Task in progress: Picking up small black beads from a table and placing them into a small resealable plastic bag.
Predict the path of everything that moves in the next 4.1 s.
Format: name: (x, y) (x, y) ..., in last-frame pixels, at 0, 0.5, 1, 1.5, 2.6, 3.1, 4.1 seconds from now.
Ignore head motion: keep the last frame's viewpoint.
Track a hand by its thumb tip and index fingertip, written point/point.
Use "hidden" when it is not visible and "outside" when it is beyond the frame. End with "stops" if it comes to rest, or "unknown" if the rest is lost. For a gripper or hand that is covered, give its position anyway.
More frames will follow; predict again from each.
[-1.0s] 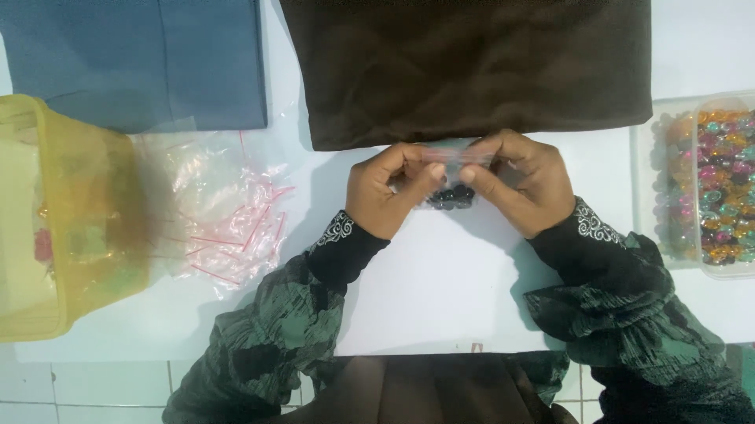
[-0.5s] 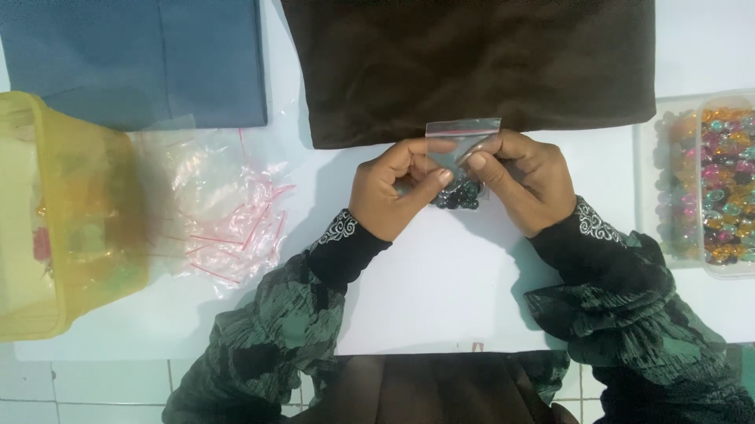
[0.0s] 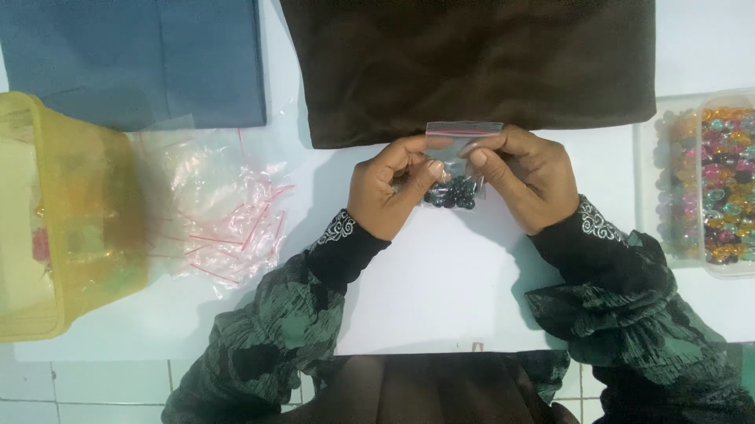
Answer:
small clear zip bag with black beads: (459, 165) (459, 174) (450, 169) (449, 139) (448, 142) (457, 152) (469, 175)
left hand: (439, 163)/(443, 143) (433, 165)/(441, 176) (428, 155)/(430, 144) (447, 177)/(436, 137) (445, 161)/(444, 151) (424, 147)/(426, 163) (437, 150)/(442, 159)
right hand: (477, 146)/(467, 155) (479, 163)/(477, 168) (456, 176)/(460, 163) (458, 176)/(464, 152) (461, 171)/(469, 159) (487, 169)/(485, 169) (495, 157)/(485, 163)

